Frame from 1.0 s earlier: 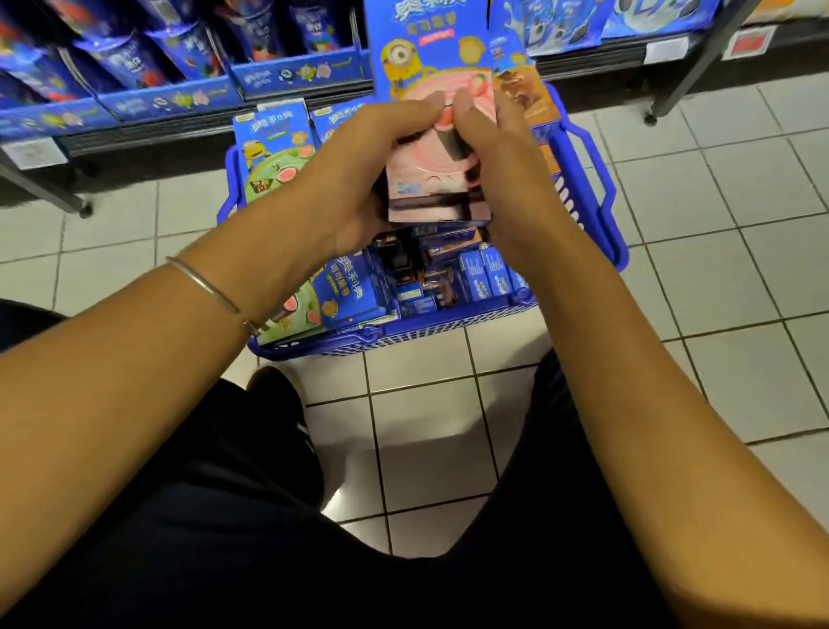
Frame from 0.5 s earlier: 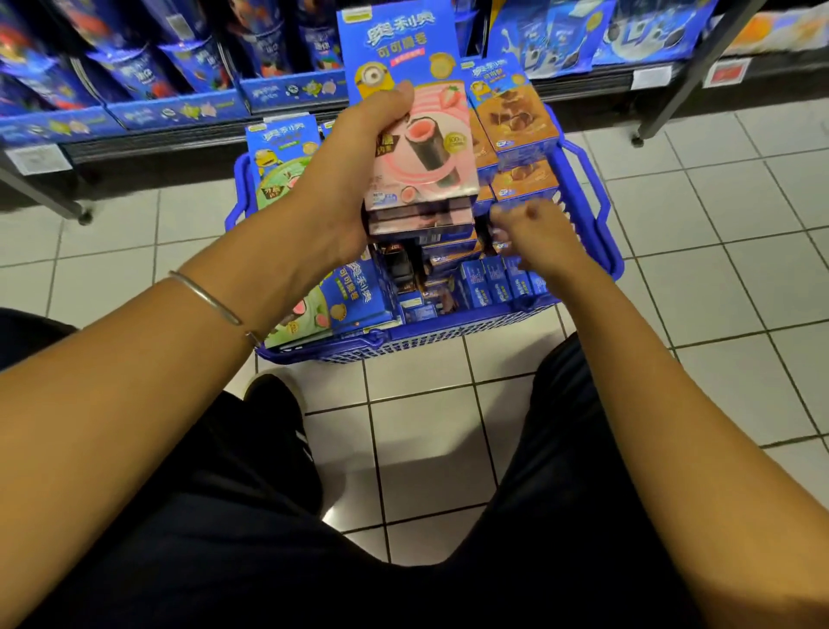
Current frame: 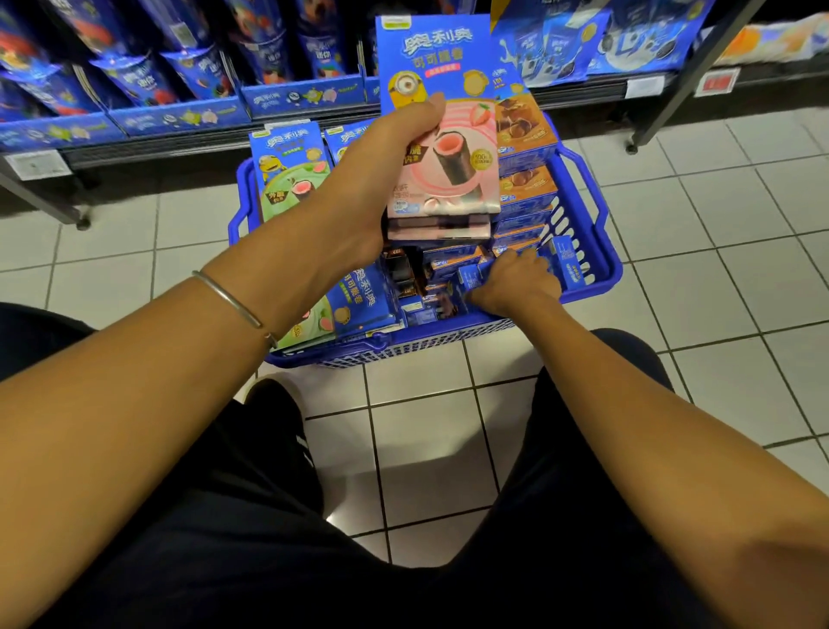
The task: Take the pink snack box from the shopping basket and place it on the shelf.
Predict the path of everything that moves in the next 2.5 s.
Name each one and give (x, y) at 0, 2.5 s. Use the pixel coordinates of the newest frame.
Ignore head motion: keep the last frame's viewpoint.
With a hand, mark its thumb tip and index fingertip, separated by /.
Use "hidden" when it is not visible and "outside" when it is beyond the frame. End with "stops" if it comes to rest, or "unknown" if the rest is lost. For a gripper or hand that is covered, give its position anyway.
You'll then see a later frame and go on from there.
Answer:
pink swirl Minion snack box: (439, 119) (443, 260)
left hand: (440, 111)/(464, 146) (383, 187)/(434, 205)
right hand: (463, 295)/(513, 262) (526, 78)/(499, 111)

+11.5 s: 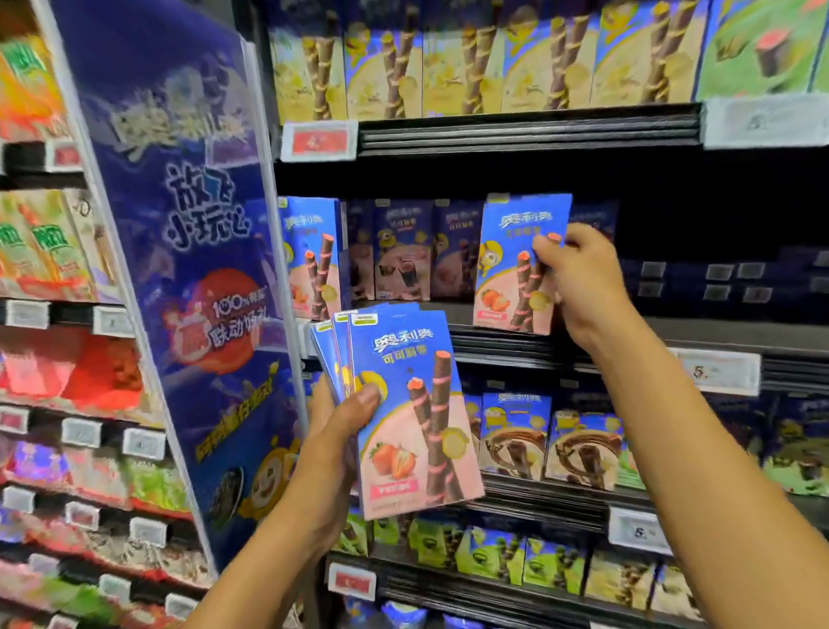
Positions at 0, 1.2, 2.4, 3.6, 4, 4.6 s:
pink strawberry wafer roll box: (522, 263) (516, 238) (493, 233) hidden hidden hidden
pink strawberry wafer roll box: (414, 412) (380, 340) (406, 285) (528, 252) stops
pink strawberry wafer roll box: (346, 363) (320, 291) (343, 248) (415, 300) (424, 307) (430, 307)
pink swirl Minion snack box: hidden hidden hidden (356, 267) (368, 273) (374, 272)
left hand: (383, 382)/(394, 384) (363, 331)/(388, 320) (375, 264)/(372, 275) (389, 287)/(396, 287) (399, 291)/(401, 288) (403, 292)/(403, 285)
right hand: (535, 243)/(533, 240) (492, 260)/(495, 260) (425, 264)/(433, 287) (559, 261)/(573, 262) (558, 261)/(570, 260) (549, 272)/(568, 266)

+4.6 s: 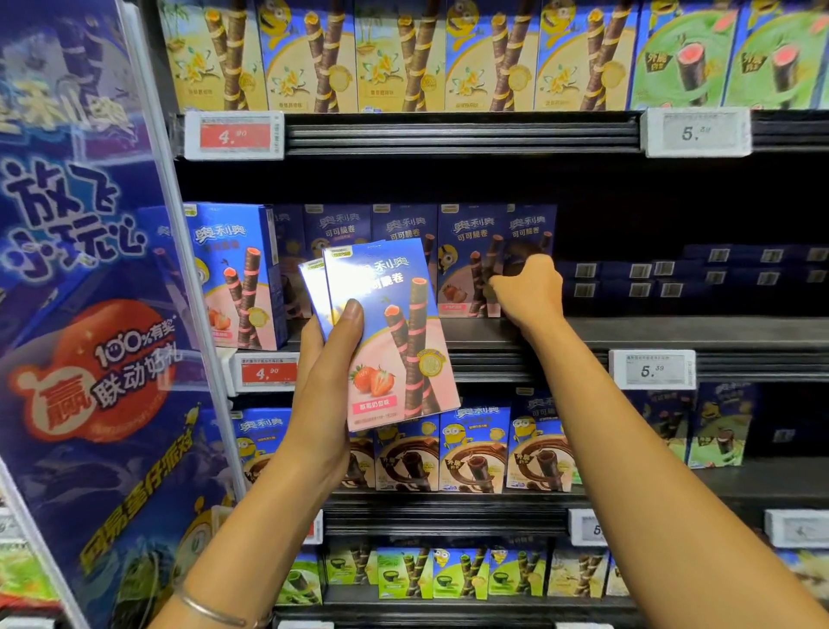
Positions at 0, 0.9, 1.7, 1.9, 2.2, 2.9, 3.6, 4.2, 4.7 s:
pink strawberry wafer roll box: (391, 333) (514, 266) (557, 267) (557, 265) (545, 263) (539, 260) stops
pink swirl Minion snack box: (315, 291) (362, 288) (384, 280) (388, 282) (394, 287) (410, 301) (366, 272) (388, 237) (336, 261)
pink strawberry wafer roll box: hidden hidden hidden hidden hidden hidden (312, 321) (303, 385) (282, 352)
left hand: (354, 314)/(349, 302) (336, 254)/(337, 255) (357, 253)/(361, 251) (363, 258)/(365, 252) (371, 261)/(370, 255) (385, 275)/(376, 262) (296, 292)/(283, 268) (278, 375)/(266, 335) (251, 345)/(234, 310)
right hand: (496, 279)/(513, 271) (524, 249)/(527, 246) (568, 250)/(583, 237) (568, 252)/(583, 237) (556, 254)/(577, 239) (486, 249)/(493, 247) (389, 265)/(396, 250) (412, 227)/(411, 224) (355, 256)/(381, 261)

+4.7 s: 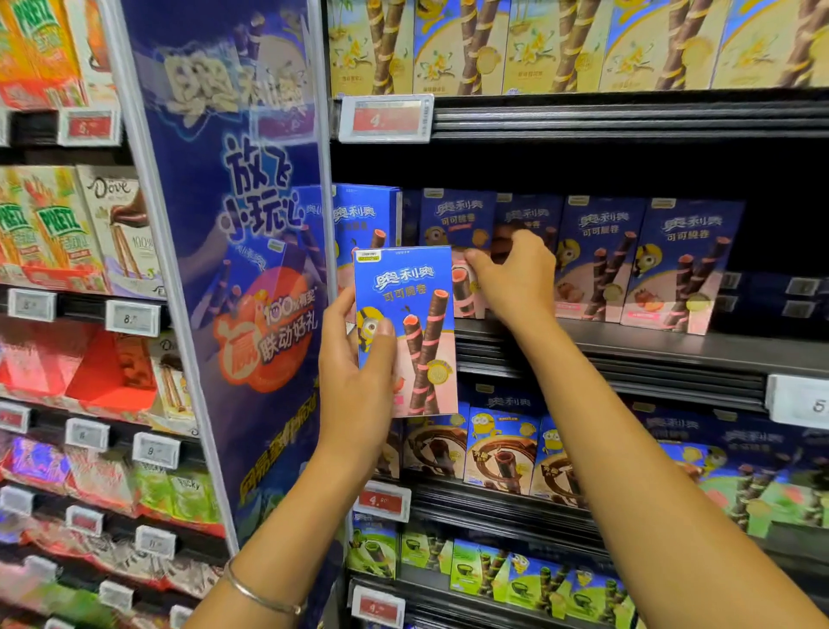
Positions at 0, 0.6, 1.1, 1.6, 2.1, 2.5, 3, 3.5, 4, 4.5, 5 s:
pink swirl Minion snack box: (455, 249) (446, 233) (452, 217) (450, 251) (449, 278) (442, 279) (440, 279) (457, 239) hidden hidden hidden
pink strawberry wafer roll box: (405, 332) (407, 328) (438, 316) (540, 249) (533, 261) (526, 259) (517, 258) (535, 258) hidden hidden hidden
left hand: (377, 322)/(365, 288) (380, 315)/(367, 281) (410, 305)/(404, 287) (478, 244)/(466, 195) (460, 231)/(458, 205) (456, 227)/(459, 184) (459, 232)/(457, 196) (512, 292)/(507, 245) outside outside outside
right hand: (472, 245)/(499, 252) (460, 248)/(487, 252) (456, 297)/(463, 278) (554, 248)/(571, 226) (546, 257)/(575, 248) (542, 253)/(565, 253) (528, 258)/(554, 250) (613, 289)/(609, 271) outside outside outside

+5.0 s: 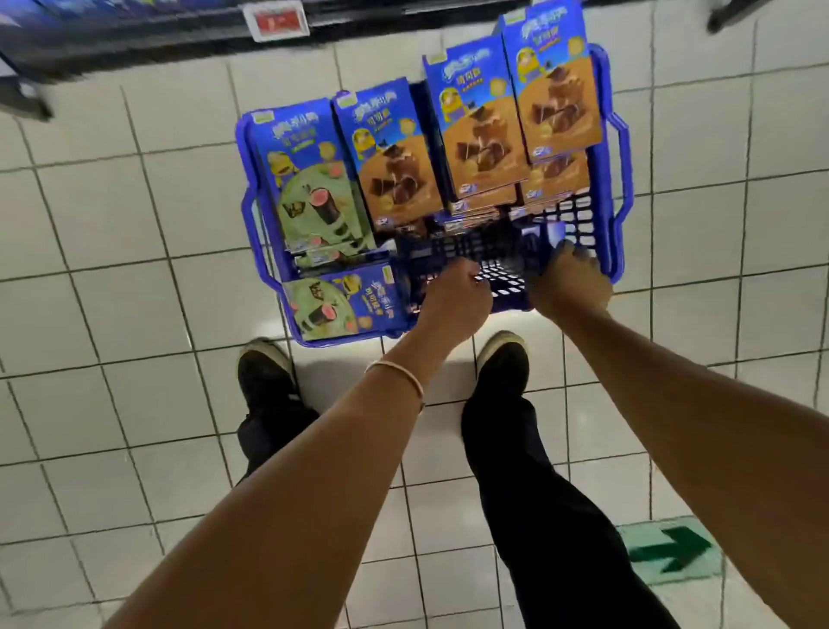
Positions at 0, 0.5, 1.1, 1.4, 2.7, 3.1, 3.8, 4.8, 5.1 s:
right hand: (530, 269)/(564, 253) (495, 254)/(562, 218) unknown

